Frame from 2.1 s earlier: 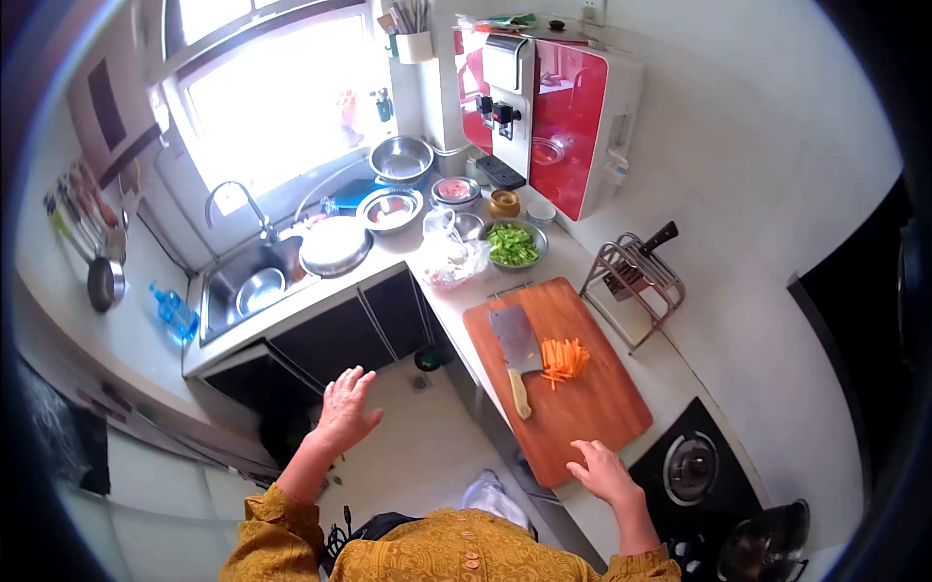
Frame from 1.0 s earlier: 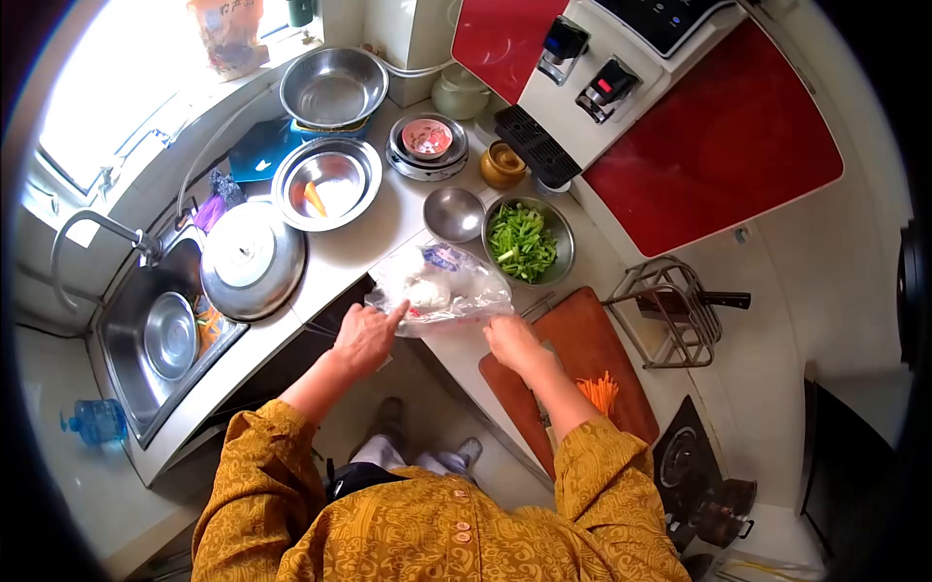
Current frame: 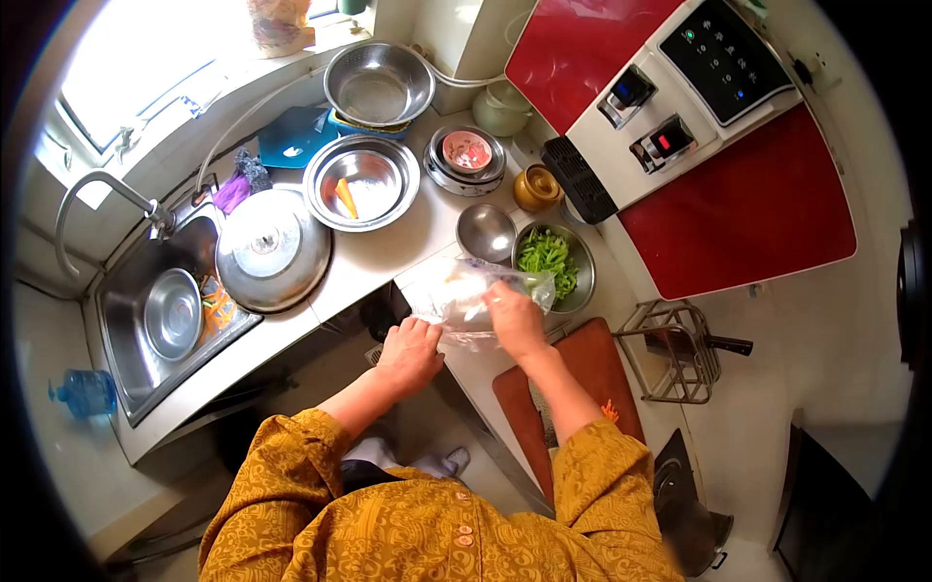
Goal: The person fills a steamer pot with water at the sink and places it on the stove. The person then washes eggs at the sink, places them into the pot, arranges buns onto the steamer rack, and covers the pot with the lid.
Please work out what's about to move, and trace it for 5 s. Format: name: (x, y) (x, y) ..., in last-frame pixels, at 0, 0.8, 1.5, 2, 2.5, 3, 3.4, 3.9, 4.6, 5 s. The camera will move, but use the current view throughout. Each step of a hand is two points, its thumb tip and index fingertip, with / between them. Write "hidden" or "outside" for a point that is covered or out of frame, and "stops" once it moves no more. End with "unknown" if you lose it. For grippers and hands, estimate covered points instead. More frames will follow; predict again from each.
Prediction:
clear printed plastic bag: (469, 298) (455, 265) (415, 309) (421, 280) (426, 292) stops
thin translucent bun bag: (466, 295) (507, 268) (585, 246) (617, 416) (629, 558) outside outside outside (673, 579) outside
left hand: (438, 359)/(439, 329) (422, 284)/(429, 248) (391, 225)/(387, 222) (403, 222)/(422, 198) (610, 550)/(650, 537) outside outside outside (688, 577)/(689, 574) outside/(668, 579)
right hand: (487, 294)/(495, 299) (589, 220)/(573, 246) (715, 226)/(688, 254) (700, 409)/(681, 424) (677, 552)/(659, 557) outside outside outside outside/(688, 578) outside

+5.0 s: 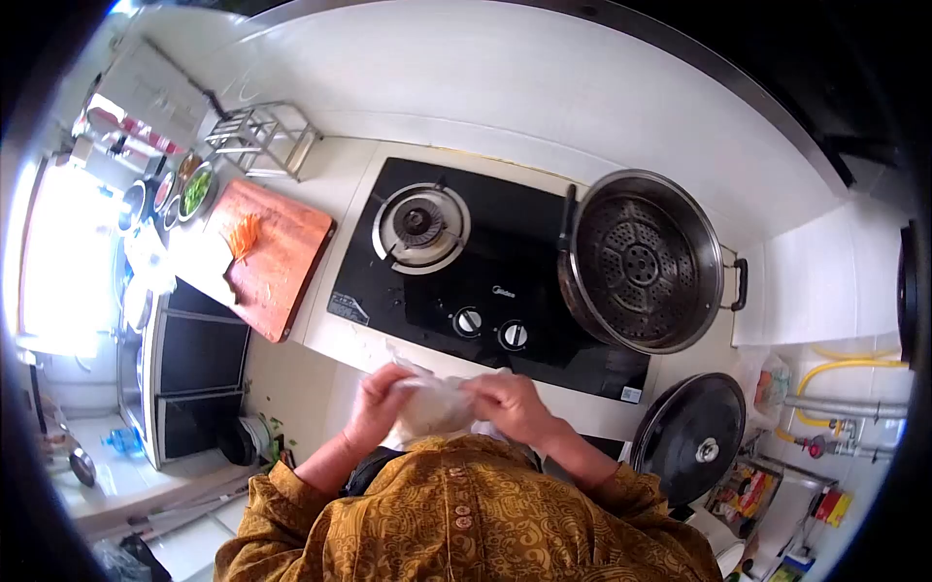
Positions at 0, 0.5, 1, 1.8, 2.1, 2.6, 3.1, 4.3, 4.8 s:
thin translucent bun bag: (431, 407) (383, 337) (366, 339) (342, 357) (372, 349) (337, 355) (362, 364) (414, 380) (383, 385)
white steamed bun: hidden hidden hidden hidden hidden hidden (384, 366) (641, 227) (638, 240)
left hand: (416, 388)/(422, 376) (356, 329)/(367, 331) (308, 333)/(318, 321) (303, 330)/(325, 321) (301, 338)/(313, 325) (295, 350)/(312, 335) (297, 347)/(311, 333) (330, 354)/(352, 337) (322, 364)/(346, 340)
right hand: (464, 404)/(461, 390) (414, 323)/(415, 315) (433, 316)/(437, 314) (389, 364)/(372, 352) (411, 335)/(420, 329) (382, 369)/(368, 345) (387, 387)/(382, 344) (634, 242)/(652, 208) (479, 338)/(465, 334)

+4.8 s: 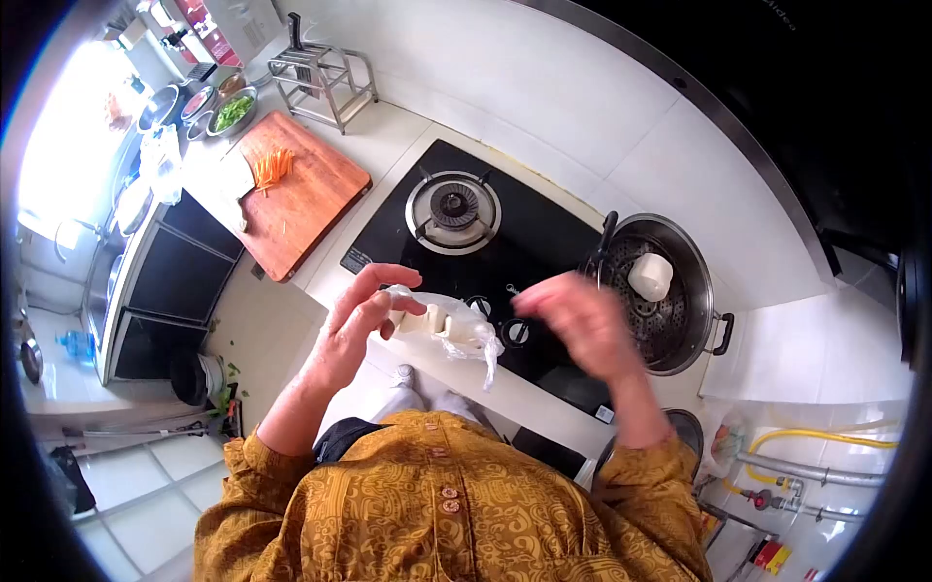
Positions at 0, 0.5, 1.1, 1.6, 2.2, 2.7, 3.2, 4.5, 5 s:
thin translucent bun bag: (441, 330) (444, 309) (441, 307) (431, 315) (429, 294) (420, 301) (418, 304) (421, 313) (418, 315)
white steamed bun: hidden hidden hidden (427, 316) (639, 308) (638, 318) stops
white steamed bun: hidden hidden hidden hidden hidden hidden hidden (431, 330) (414, 337)
left hand: (385, 296)/(414, 280) (379, 309)/(403, 294) (403, 297)/(400, 256) (382, 274)/(383, 275) (403, 266)/(408, 270) (388, 264)/(385, 270) (399, 273)/(404, 270) (387, 264)/(393, 268) (402, 285)/(419, 288)
right hand: (544, 306)/(530, 301) (389, 335)/(386, 313) (441, 326)/(440, 324) (445, 336)/(419, 295) (629, 321)/(662, 293) (637, 345)/(659, 302) (395, 312)/(407, 294) (685, 300)/(688, 303) (414, 335)/(414, 323)

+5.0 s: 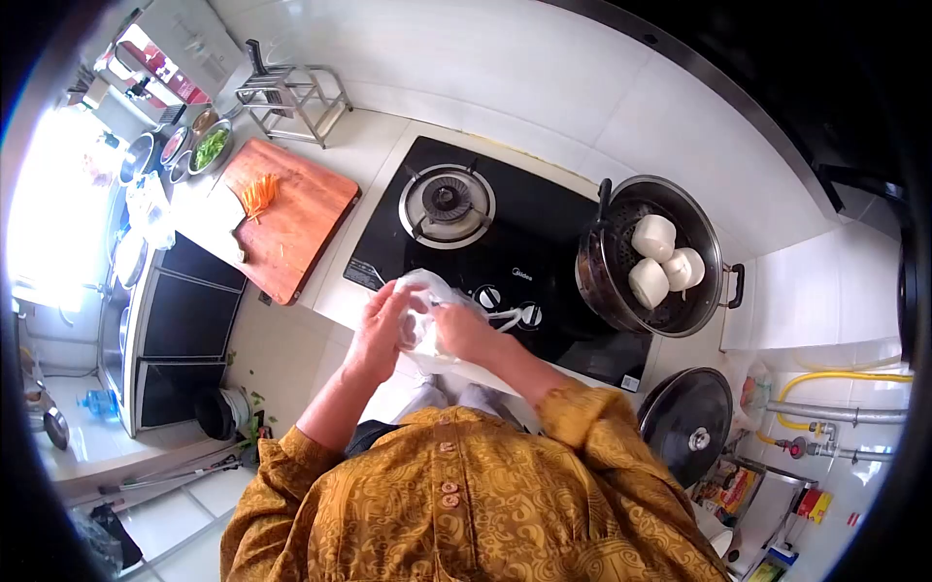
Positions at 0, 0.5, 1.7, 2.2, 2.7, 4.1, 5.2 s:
thin translucent bun bag: (427, 316) (411, 315) (468, 311) (417, 286) (292, 341) (168, 425) hidden
white steamed bun: (427, 338) (435, 326) (638, 228) (625, 250) stops
left hand: (405, 289)/(423, 289) (390, 292)/(384, 278) (401, 291)/(409, 273) (336, 296)/(350, 283) (234, 350)/(248, 338) (166, 424)/(168, 426) (176, 474)/(180, 475)
right hand: (427, 336)/(425, 323) (426, 342)/(431, 309) (627, 244)/(657, 217) (625, 270)/(636, 233) (487, 333)/(522, 248) (194, 351)/(188, 347) (127, 271)/(129, 268)

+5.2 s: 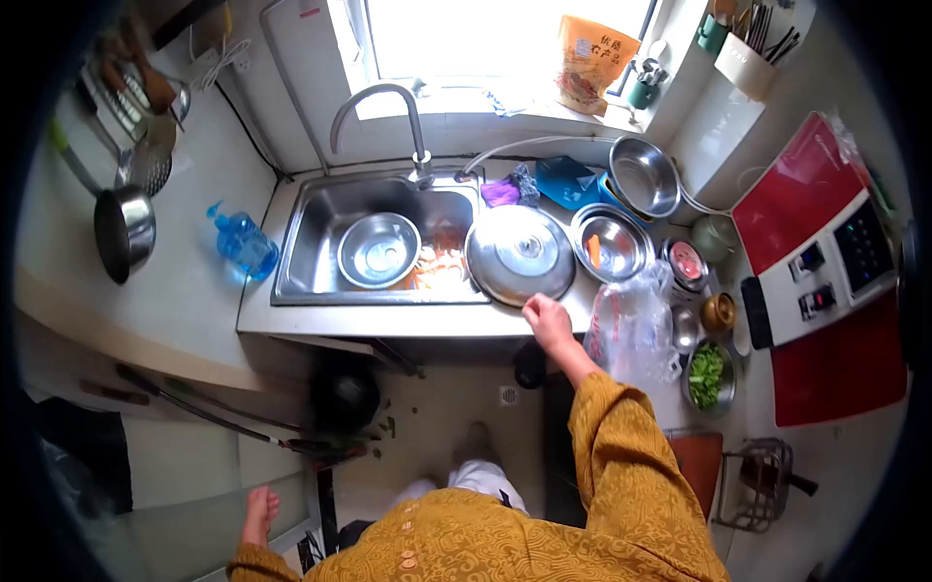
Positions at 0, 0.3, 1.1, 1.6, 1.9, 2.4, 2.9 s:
domed steel pot lid: (518, 255) (520, 253) (480, 314) (523, 572) outside hidden hidden
left hand: (265, 488)/(268, 489) (285, 495)/(284, 491) (325, 418)/(322, 401) (470, 570)/(481, 569) outside outside unknown
right hand: (526, 310)/(530, 310) (524, 244)/(532, 237) (502, 317)/(512, 319) outside outside unknown

